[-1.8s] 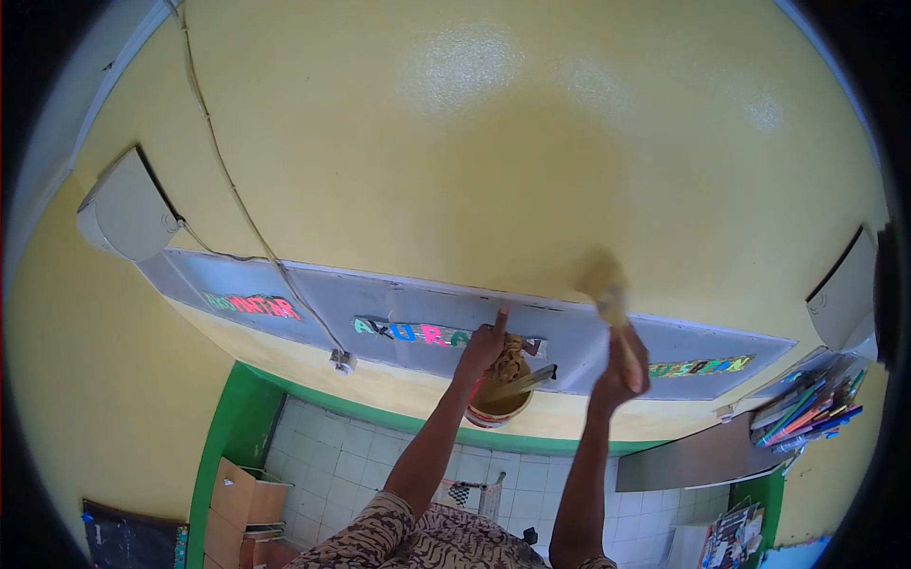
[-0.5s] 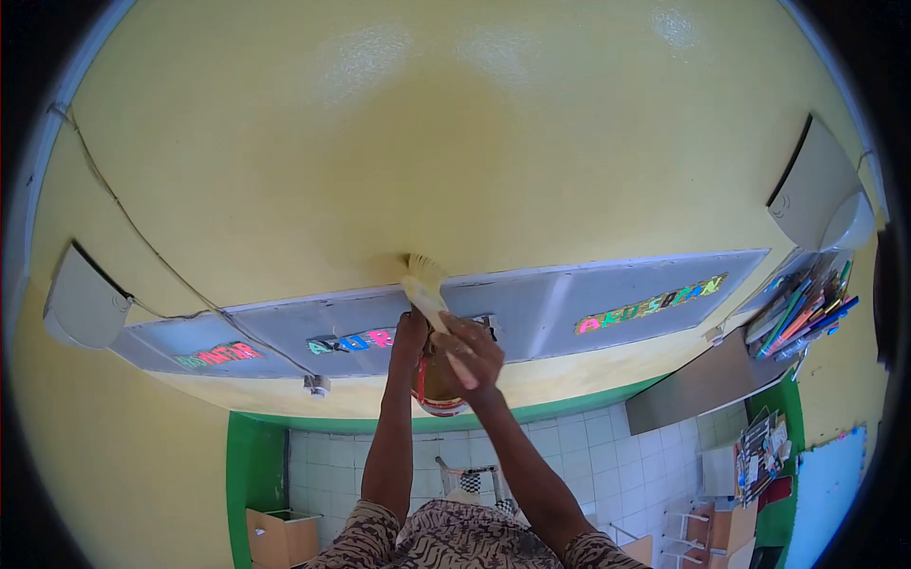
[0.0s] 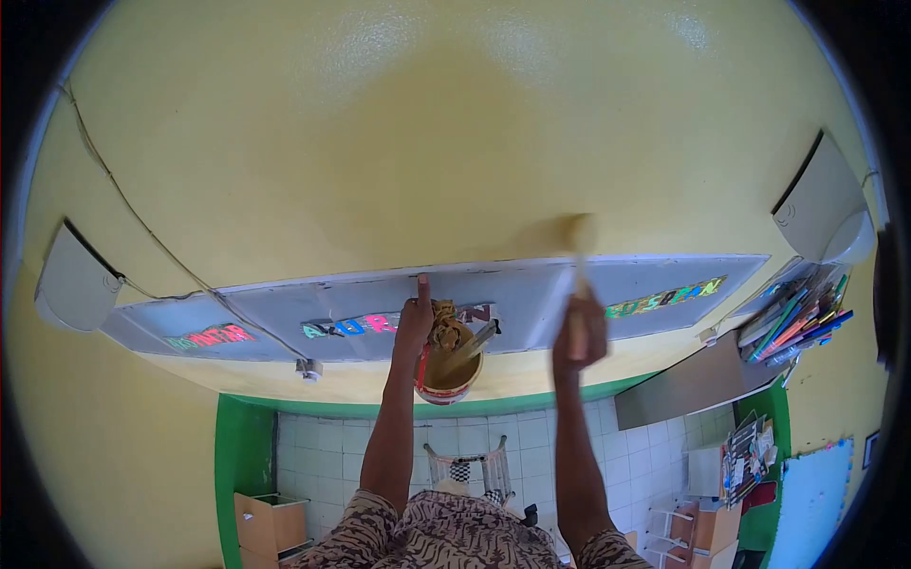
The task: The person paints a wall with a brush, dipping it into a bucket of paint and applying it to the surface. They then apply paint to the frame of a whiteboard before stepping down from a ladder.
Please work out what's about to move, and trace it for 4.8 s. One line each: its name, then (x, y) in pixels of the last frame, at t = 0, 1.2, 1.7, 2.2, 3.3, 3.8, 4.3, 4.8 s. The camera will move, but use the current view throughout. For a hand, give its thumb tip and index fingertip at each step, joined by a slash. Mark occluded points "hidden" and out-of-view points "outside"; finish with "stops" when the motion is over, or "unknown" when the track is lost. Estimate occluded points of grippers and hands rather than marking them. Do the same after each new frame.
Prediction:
wide paintbrush with wooden handle: (581, 263) (298, 265) (416, 219) (460, 223) (273, 236) (254, 260) (262, 281) (368, 283)
red and white paint bucket: (448, 373) (456, 369) (429, 378) (441, 368) (426, 371) (426, 370) (433, 366) (432, 366)
left hand: (424, 275)/(428, 311) (431, 282)/(429, 309) (437, 286)/(426, 293) (432, 284)/(427, 289) (438, 290)/(429, 271) (436, 297)/(427, 274) (444, 291)/(441, 281) (444, 298)/(441, 299)
right hand: (576, 303)/(580, 298) (331, 305)/(325, 296) (406, 280)/(407, 274) (472, 253)/(476, 244) (274, 233)/(269, 236) (257, 253)/(258, 255) (309, 345)/(300, 327) (395, 373)/(391, 345)

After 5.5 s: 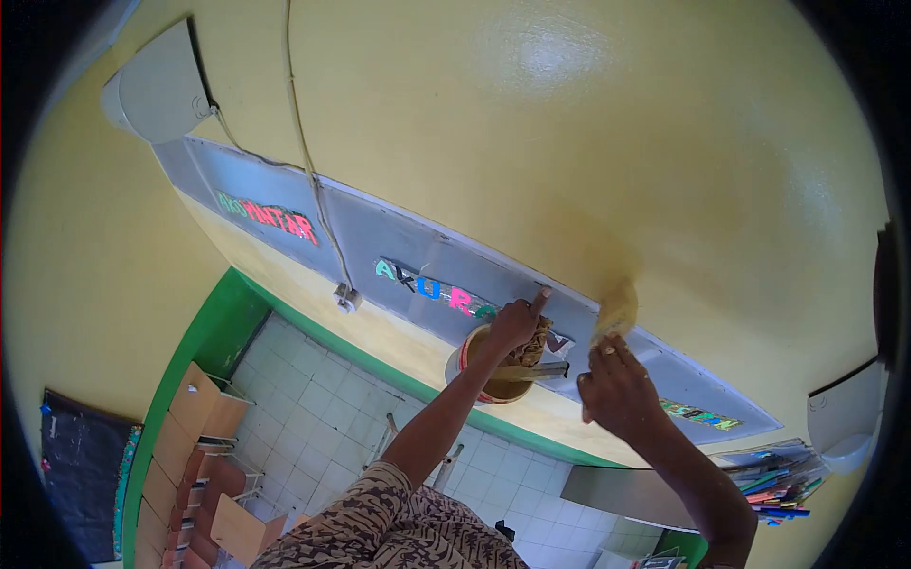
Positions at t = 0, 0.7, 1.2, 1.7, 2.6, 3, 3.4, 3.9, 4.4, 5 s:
wide paintbrush with wooden handle: (611, 324) (668, 346) (677, 335) (630, 250) (520, 127) (786, 227) (559, 102) (751, 409) (672, 372) (681, 363)
red and white paint bucket: (491, 367) (501, 376) (500, 376) (498, 379) (490, 380) (496, 375) (490, 382) (511, 386) (522, 386) (519, 383)
left hand: (539, 308)/(539, 287) (544, 292)/(519, 315) (539, 295)/(518, 311) (538, 310)/(524, 310) (530, 306)/(528, 284) (532, 303)/(528, 283) (526, 302)/(527, 293) (543, 291)/(516, 313) (547, 289)/(521, 321) (544, 284)/(522, 312)
right hand: (579, 403)/(588, 376) (649, 405)/(656, 400) (660, 364)/(660, 362) (628, 292)/(636, 288) (535, 165)/(547, 156) (751, 267)/(750, 259) (565, 167)/(574, 155) (734, 418)/(739, 418) (658, 394)/(661, 399) (658, 391)/(665, 395)

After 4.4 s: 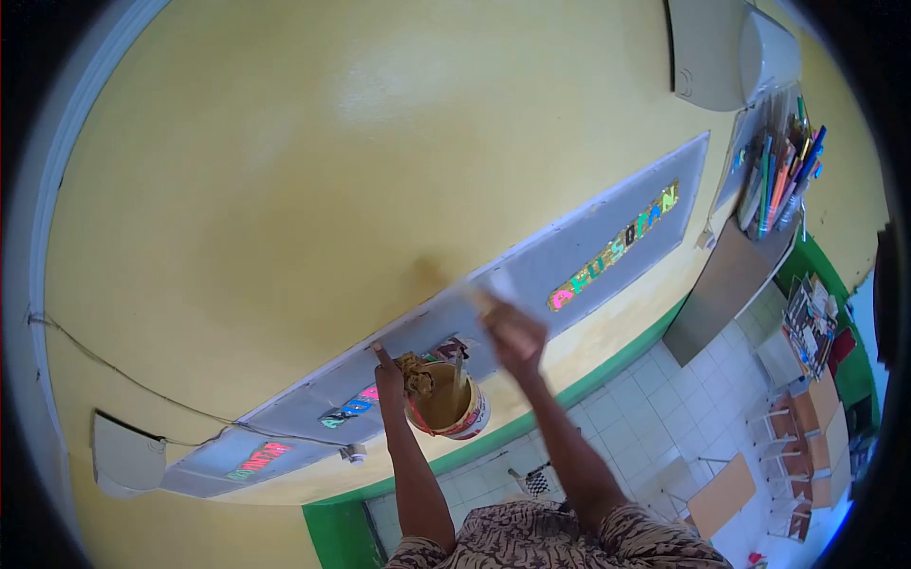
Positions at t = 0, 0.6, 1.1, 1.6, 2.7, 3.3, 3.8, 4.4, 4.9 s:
wide paintbrush with wooden handle: (474, 296) (480, 277) (625, 199) (620, 191) (467, 230) (526, 74) outside outside (373, 112)
left hand: (375, 343)/(403, 370) (374, 342)/(399, 363) (376, 342)/(400, 361) (389, 333)/(409, 364) (407, 321)/(418, 345) (416, 328)/(411, 325) (420, 331)/(417, 322) (407, 322)/(423, 346) (410, 322)/(420, 345)
right hand: (488, 319)/(491, 321) (497, 312)/(501, 310) (621, 225)/(626, 222) (627, 208)/(628, 205) (518, 251)/(517, 249) (553, 122)/(546, 112) outside outside (440, 121)/(442, 129)

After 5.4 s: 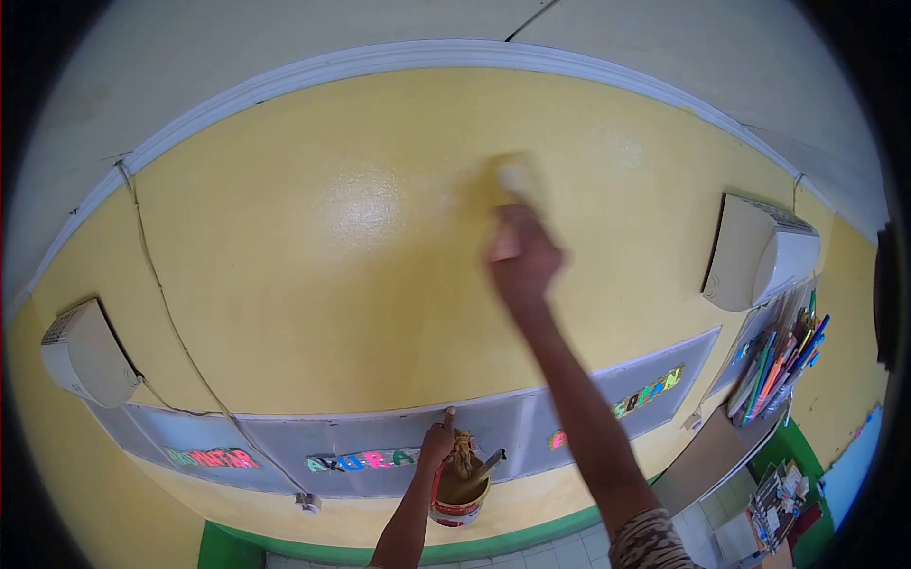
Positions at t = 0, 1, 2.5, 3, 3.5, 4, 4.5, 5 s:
wide paintbrush with wooden handle: (514, 185) (567, 119) (504, 119) (324, 153) (537, 240) (479, 348) (614, 363) (518, 404)
right hand: (504, 227)/(504, 208) (563, 155)/(560, 140) (537, 115)/(544, 110) (333, 191)/(320, 176) (569, 253)/(575, 245) (489, 389)/(488, 376) (625, 375)/(626, 375) (540, 420)/(545, 418)

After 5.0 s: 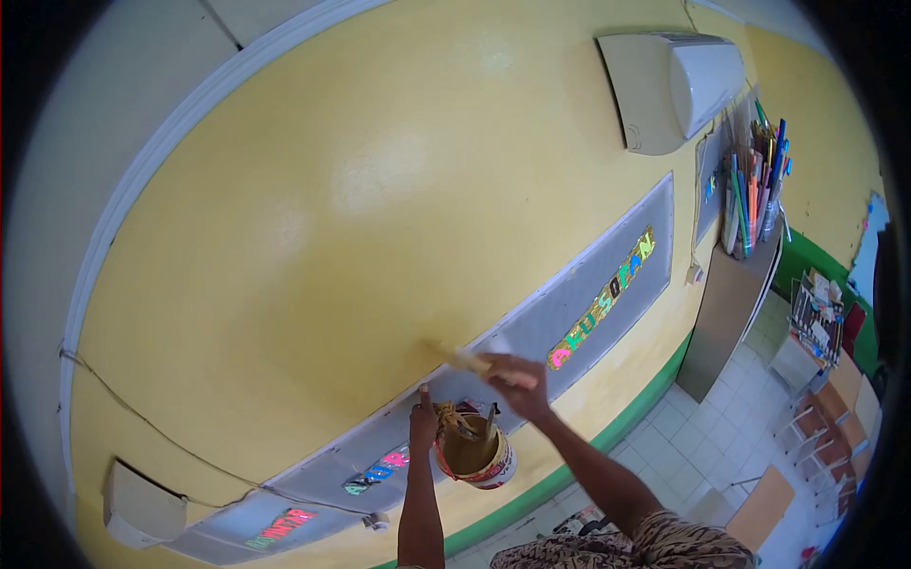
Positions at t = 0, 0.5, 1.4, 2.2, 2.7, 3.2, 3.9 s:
wide paintbrush with wooden handle: (464, 361) (498, 278) (657, 475) (673, 516) (685, 543) (678, 541) (672, 527)
right hand: (496, 366)/(498, 364) (521, 311)/(524, 313) (675, 468)/(679, 470) (691, 507)/(693, 512) (693, 543)/(700, 541) (693, 534)/(696, 539) (681, 522)/(683, 525)

